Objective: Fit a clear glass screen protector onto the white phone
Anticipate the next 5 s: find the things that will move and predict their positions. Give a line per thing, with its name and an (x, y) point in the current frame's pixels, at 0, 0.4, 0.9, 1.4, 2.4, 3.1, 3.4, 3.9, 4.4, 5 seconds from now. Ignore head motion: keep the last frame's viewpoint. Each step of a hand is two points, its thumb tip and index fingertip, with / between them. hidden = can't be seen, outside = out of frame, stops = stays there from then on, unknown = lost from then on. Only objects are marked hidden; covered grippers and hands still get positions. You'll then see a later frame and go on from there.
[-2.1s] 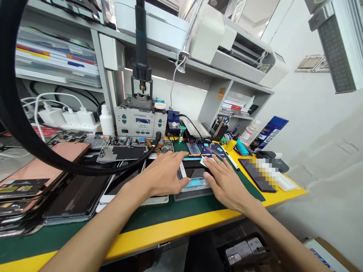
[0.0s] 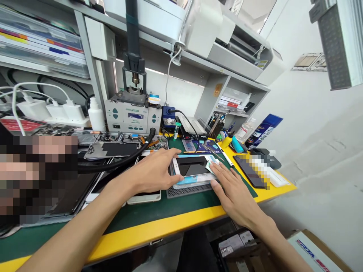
small white and green cleaning wipe: (211, 164) (204, 158) (192, 158) (175, 162) (176, 167) (193, 173) (186, 170) (206, 166) (186, 170) (209, 167)
left hand: (184, 177)/(180, 152) (184, 175)/(180, 152) (185, 175)/(181, 153) (172, 175)/(178, 151) (180, 177)/(180, 152) (184, 177)/(183, 153) (188, 175)/(186, 153) (191, 176)/(186, 152) (184, 175)/(182, 149) (182, 175)/(180, 148)
right hand: (212, 182)/(208, 166) (205, 170)/(203, 157) (191, 174)/(191, 158) (176, 176)/(173, 160) (181, 190)/(174, 175) (198, 189)/(191, 172) (192, 188)/(185, 173) (209, 175)/(204, 165) (191, 188)/(185, 171) (213, 180)/(208, 167)

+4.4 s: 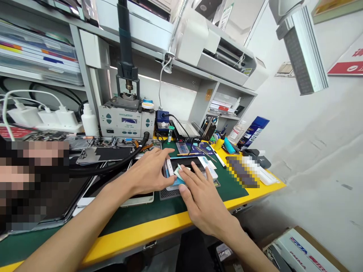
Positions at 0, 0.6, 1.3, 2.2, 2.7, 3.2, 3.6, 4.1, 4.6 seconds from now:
small white and green cleaning wipe: (179, 172) (202, 168) (195, 157) (181, 164) (174, 146) (171, 155) stops
right hand: (182, 188)/(177, 172) (204, 180)/(200, 168) (195, 164)/(194, 156) (183, 176)/(178, 164) (174, 156)/(173, 144) (205, 124)/(206, 124) (199, 134)/(201, 132) (202, 135)/(205, 135) (202, 134)/(204, 133)

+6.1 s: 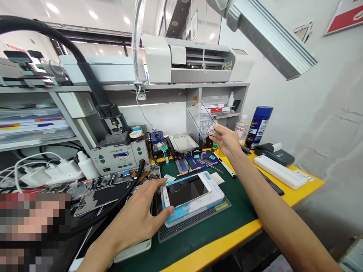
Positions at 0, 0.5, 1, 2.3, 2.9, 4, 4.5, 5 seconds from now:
black-edged glass screen protector: (202, 121) (178, 129) (144, 157) (141, 163) (146, 168) (142, 159) (144, 163) (147, 178)
left hand: (168, 204)/(166, 180) (159, 185)/(160, 177) (150, 178)/(153, 178) (151, 177)/(152, 182) (141, 172)/(141, 181) (142, 171)/(141, 176) (138, 170)/(140, 171) (128, 172)/(136, 169)
right hand: (215, 126)/(215, 125) (196, 135)/(194, 134) (170, 160)/(168, 160) (157, 183)/(161, 184) (155, 193)/(163, 194) (164, 173)/(163, 178) (165, 174)/(166, 180) (173, 175)/(177, 181)

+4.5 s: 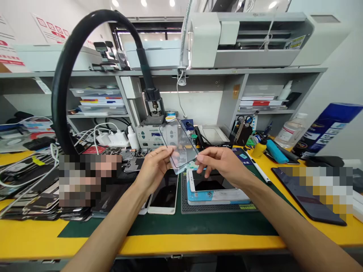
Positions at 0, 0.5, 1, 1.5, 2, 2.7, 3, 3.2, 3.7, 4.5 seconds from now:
black-edged glass screen protector: (179, 144) (181, 157) (184, 152) (189, 155) (194, 161) (185, 177) (185, 168) (185, 163) (187, 159) (204, 140)
clear plastic backing film: hidden hidden hidden hidden hidden (179, 160) (181, 157) (180, 155) (175, 150) (151, 144)
left hand: (173, 148)/(175, 150) (166, 148)/(172, 147) (173, 156)/(176, 158) (173, 159)/(179, 161) (172, 159)/(178, 161) (170, 163)/(170, 169) (170, 155)/(167, 163) (172, 152)/(168, 162) (155, 138)/(170, 150) (129, 136)/(132, 136)
right hand: (197, 157)/(196, 163) (208, 159)/(209, 167) (208, 146)/(210, 154) (197, 153)/(203, 161) (193, 160)/(199, 168) (187, 173)/(196, 179) (188, 165)/(194, 174) (197, 149)/(191, 165) (196, 155)/(196, 162) (210, 141)/(209, 144)

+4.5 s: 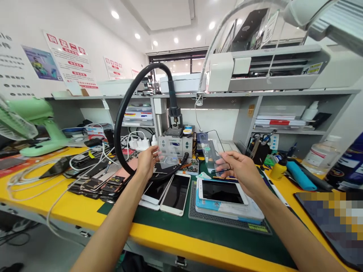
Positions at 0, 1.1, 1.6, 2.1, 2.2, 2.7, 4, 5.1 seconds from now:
black-edged glass screen protector: (214, 152) (228, 188) (223, 186) (224, 187) (222, 188) (223, 188) stops
clear plastic backing film: (169, 151) hidden (165, 166) stops
left hand: (154, 143)/(156, 143) (202, 194)/(206, 165) (208, 187)/(208, 161) (203, 193)/(203, 167) (203, 193)/(203, 168) (206, 194)/(204, 172) (203, 198)/(205, 174) (204, 197)/(205, 175)
right hand: (219, 153)/(219, 156) (229, 171)/(228, 178) (246, 189)/(232, 169) (248, 203)/(235, 175) (247, 203)/(234, 175) (245, 203)/(235, 178) (242, 204)/(234, 182) (241, 188)/(234, 182)

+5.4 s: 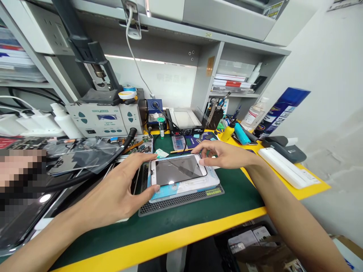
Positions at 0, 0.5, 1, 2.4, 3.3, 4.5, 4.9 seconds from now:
left hand: (159, 183)/(157, 156) (158, 183)/(157, 156) (157, 186)/(157, 156) (157, 183)/(157, 155) (151, 184)/(156, 156) (155, 174)/(155, 157) (155, 173)/(156, 157)
right hand: (199, 163)/(193, 155) (199, 164)/(193, 155) (184, 175)/(190, 155) (197, 160)/(194, 155) (195, 159)/(195, 157) stops

